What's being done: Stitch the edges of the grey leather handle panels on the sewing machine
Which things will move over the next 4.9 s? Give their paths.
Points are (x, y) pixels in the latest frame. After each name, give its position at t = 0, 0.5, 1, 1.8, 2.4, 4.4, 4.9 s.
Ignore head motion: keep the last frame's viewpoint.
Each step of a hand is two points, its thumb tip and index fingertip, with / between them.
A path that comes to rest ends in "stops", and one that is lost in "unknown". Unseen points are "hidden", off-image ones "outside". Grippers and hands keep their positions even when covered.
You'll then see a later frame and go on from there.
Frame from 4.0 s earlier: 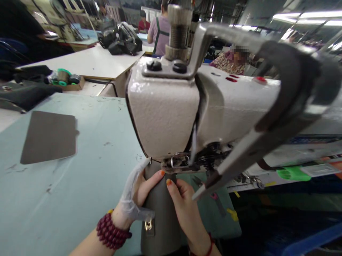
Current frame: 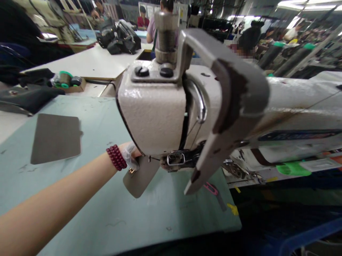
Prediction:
grey leather handle panel: hidden hidden (154, 183) (155, 182) (155, 180) (157, 176) (158, 182)

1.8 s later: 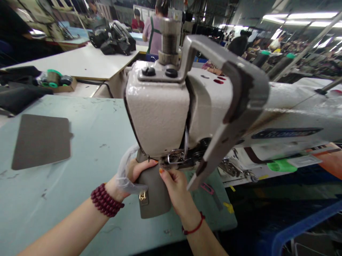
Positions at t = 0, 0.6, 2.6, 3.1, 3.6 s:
grey leather handle panel: (153, 183) (153, 181) (155, 177) (156, 183) (147, 177)
right hand: (161, 170)/(162, 184) (161, 169)/(167, 184) (174, 169)/(173, 177) (168, 175)/(168, 188) (164, 179)/(161, 193)

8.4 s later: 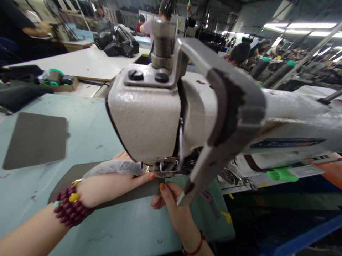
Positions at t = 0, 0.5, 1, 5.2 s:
grey leather handle panel: (107, 183) (113, 178) (133, 168) (154, 224)
right hand: (162, 183)/(155, 201) (162, 172)/(153, 186) (159, 168)/(151, 182) (162, 181)/(172, 196)

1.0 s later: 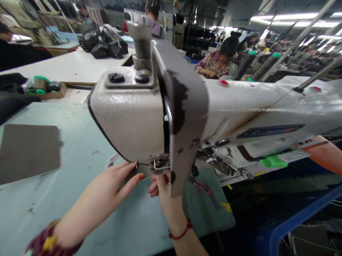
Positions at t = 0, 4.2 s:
grey leather handle panel: (131, 169) (156, 220)
right hand: (157, 167)/(150, 181) (160, 179)/(171, 192)

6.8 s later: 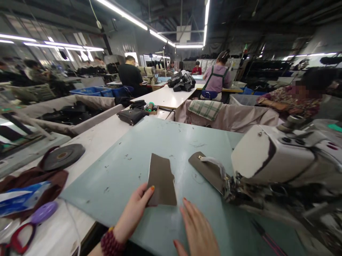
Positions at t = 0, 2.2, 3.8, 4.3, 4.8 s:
grey leather handle panel: (161, 181) outside (208, 179) (204, 175) (199, 173)
left hand: (156, 186)/(161, 184) (179, 217)/(176, 236) (221, 195)/(214, 198) (220, 192)/(215, 193) unknown
right hand: (183, 231)/(181, 209) outside (232, 199)/(220, 206) (231, 195)/(218, 202) (225, 192)/(214, 203)

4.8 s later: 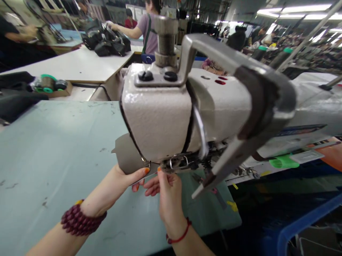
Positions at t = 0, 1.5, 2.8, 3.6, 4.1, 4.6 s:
grey leather handle panel: (134, 158) (142, 192) (143, 189) (112, 193) (113, 184) (118, 183)
pink thread snips: (214, 190) (211, 187) (196, 182) (209, 185) stops
right hand: (159, 168)/(148, 185) (220, 191)/(210, 187) (198, 182)/(195, 176) (169, 180)/(169, 198) (168, 172)/(166, 187) (178, 179)/(165, 184)

